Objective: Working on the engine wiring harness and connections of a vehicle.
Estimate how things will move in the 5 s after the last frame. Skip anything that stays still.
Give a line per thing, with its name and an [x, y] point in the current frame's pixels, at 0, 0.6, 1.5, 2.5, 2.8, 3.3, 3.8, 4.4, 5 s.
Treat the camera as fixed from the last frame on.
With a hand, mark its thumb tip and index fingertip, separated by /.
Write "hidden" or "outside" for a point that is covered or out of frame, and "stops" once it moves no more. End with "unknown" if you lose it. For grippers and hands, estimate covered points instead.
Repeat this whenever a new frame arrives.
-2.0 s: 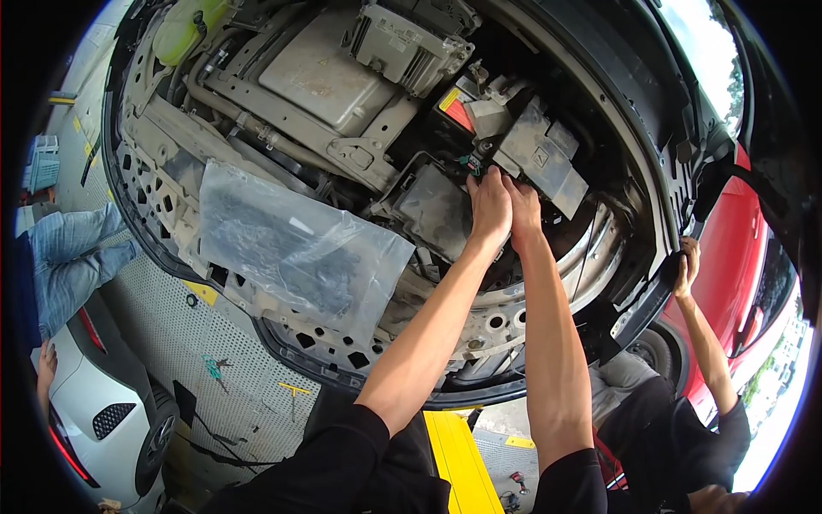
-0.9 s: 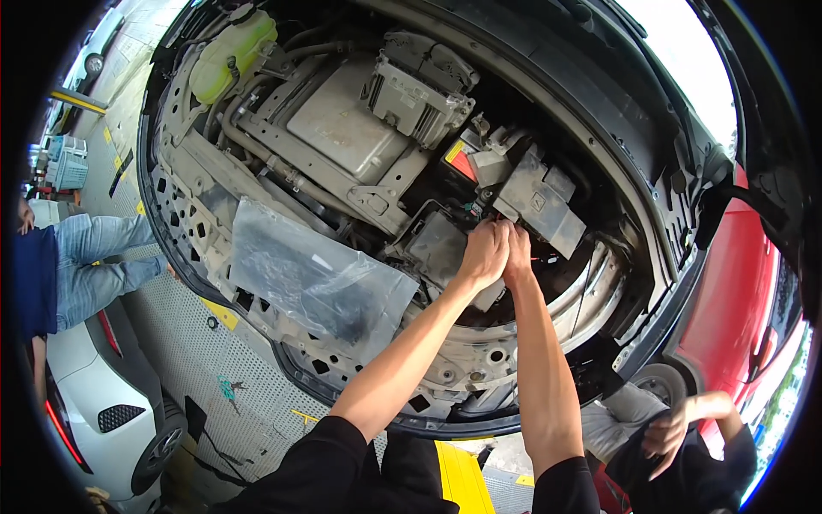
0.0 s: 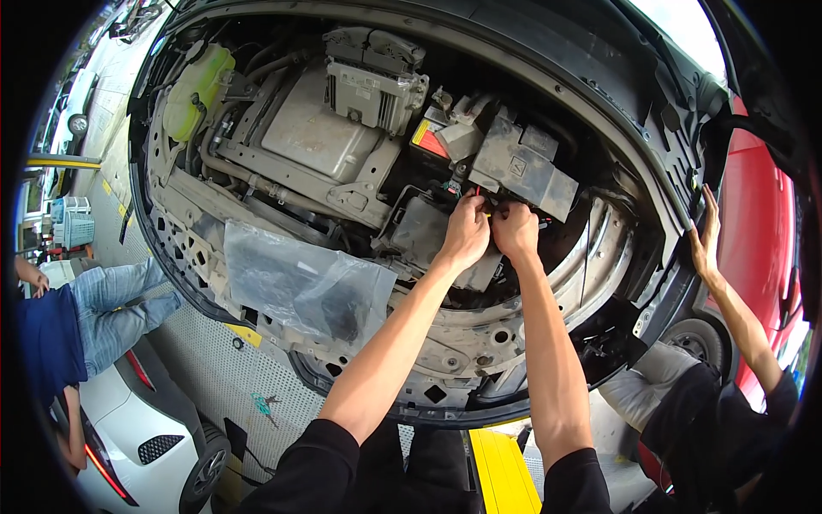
red and black wiring harness with yellow fuse: [489, 206] [483, 210] [471, 204] [454, 198] [469, 198] [474, 198] [485, 212] [487, 212] [499, 210]
left hand: [476, 211]/[481, 201] [473, 217]/[470, 201] [417, 171]/[420, 167] [423, 176]/[430, 173] [420, 178]/[425, 168] [434, 175]/[437, 184] [435, 166]/[439, 165] [475, 210]/[475, 194] [466, 191]/[467, 188]
right hand: [499, 214]/[501, 211] [493, 207]/[497, 207] [482, 204]/[475, 199] [454, 203]/[457, 196] [468, 210]/[467, 198] [469, 207]/[471, 196] [505, 212]/[508, 196] [508, 208]/[506, 199] [509, 213]/[507, 206]

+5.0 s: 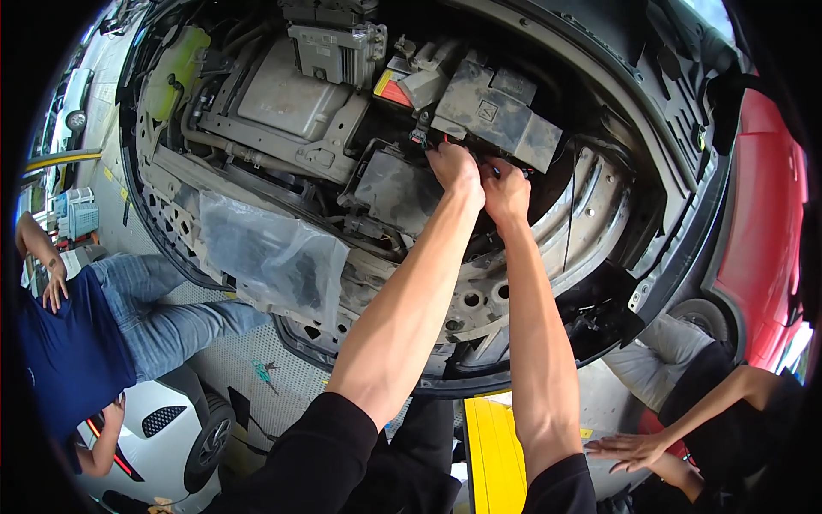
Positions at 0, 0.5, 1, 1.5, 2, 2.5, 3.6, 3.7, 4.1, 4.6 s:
red and black wiring harness with yellow fuse: [478, 162] [487, 165] [491, 158] [475, 160] [465, 163] [481, 157] [452, 163] [450, 162] [452, 155] [447, 150]
left hand: [440, 143]/[444, 141] [448, 131]/[453, 131] [452, 127]/[456, 132] [435, 131]/[431, 137] [427, 134]/[423, 143] [449, 135]/[431, 134] [431, 150]/[429, 143] [436, 152]/[439, 144] [434, 163]/[437, 153] [435, 150]/[442, 144]
right hand: [488, 165]/[487, 158] [502, 168]/[503, 163] [505, 164]/[504, 161] [488, 165]/[489, 160] [474, 168]/[474, 162] [488, 164]/[489, 159] [466, 165]/[462, 160] [461, 161]/[457, 154] [459, 156]/[460, 157] [451, 159]/[456, 148]

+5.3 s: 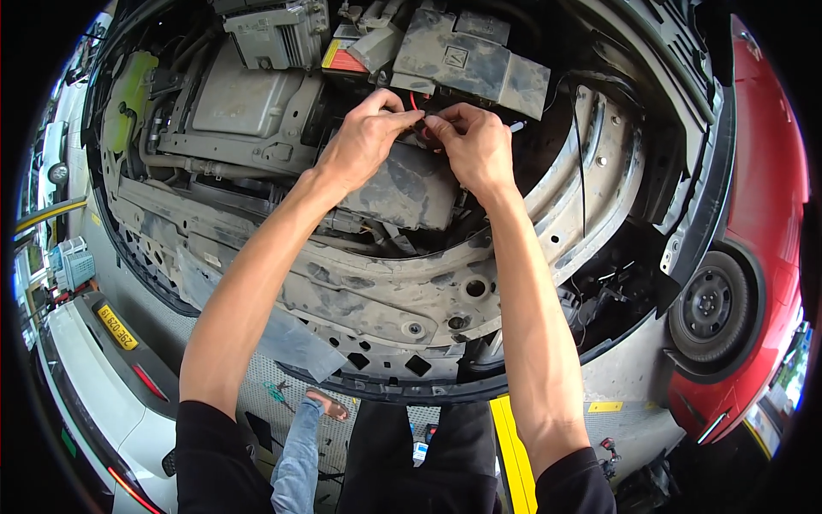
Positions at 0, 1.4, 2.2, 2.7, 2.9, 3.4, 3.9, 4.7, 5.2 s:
black zip tie: [425, 117] [440, 127] [439, 125] [439, 127] [440, 125] [438, 127] [434, 129] hidden hidden
left hand: [401, 126]/[420, 111] [414, 132]/[418, 125] [416, 133]/[421, 125] [417, 129]/[426, 123] [413, 132]/[419, 127] [418, 132]/[424, 126] [419, 125]/[409, 115] [413, 136]/[410, 133] [427, 134]/[425, 121]
right hand: [438, 120]/[440, 121] [450, 137]/[449, 126] [447, 134]/[446, 123] [447, 136]/[445, 125] [448, 133]/[447, 122] [441, 134]/[444, 124] [450, 135]/[449, 132] [446, 140]/[440, 126] [456, 140]/[449, 128]

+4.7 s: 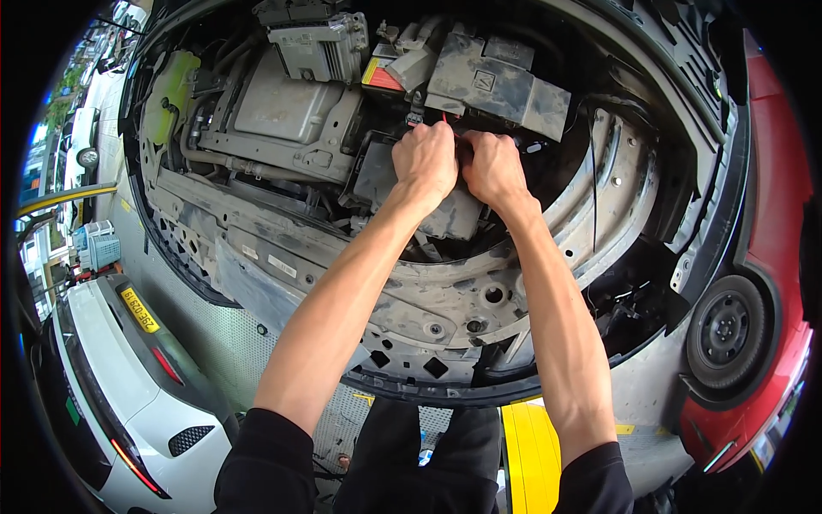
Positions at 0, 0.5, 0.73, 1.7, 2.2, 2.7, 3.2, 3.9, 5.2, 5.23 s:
red and black wiring harness with yellow fuse: [459, 144] [461, 146] [467, 150] [474, 151] [473, 154] [474, 155] [473, 153] [473, 153] [472, 141] [472, 141]
left hand: [442, 152]/[440, 148] [455, 151]/[453, 139] [447, 151]/[452, 142] [430, 136]/[430, 135] [431, 140]/[432, 137] [436, 138]/[441, 134] [435, 138]/[437, 135] [423, 139]/[429, 134] [451, 180]/[454, 170] [453, 183]/[456, 172]
right hand: [472, 157]/[468, 143] [482, 157]/[476, 145] [478, 157]/[477, 145] [505, 183]/[508, 187] [510, 193]/[514, 194] [505, 199]/[510, 199] [502, 219]/[502, 220] [492, 217]/[504, 210] [528, 280]/[520, 246] [533, 272]/[525, 237]

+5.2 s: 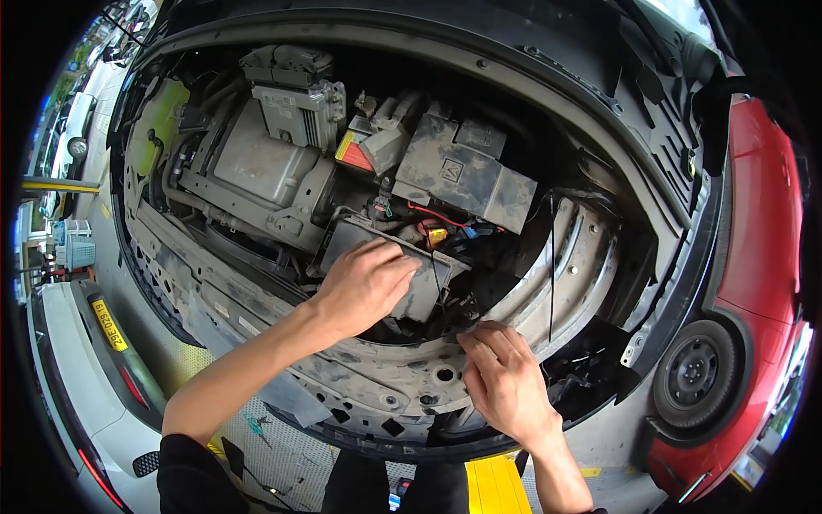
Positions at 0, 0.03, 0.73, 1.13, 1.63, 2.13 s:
left hand: [412, 268]/[414, 258] [412, 271]/[416, 260] [355, 415]/[363, 399] [350, 456]/[355, 445] [333, 482]/[339, 472] [353, 499]/[358, 490]
right hand: [476, 363]/[470, 334] [482, 357]/[476, 327] [476, 261]/[466, 249] [485, 266]/[466, 242] [486, 267]/[472, 245] [467, 232]/[444, 203]

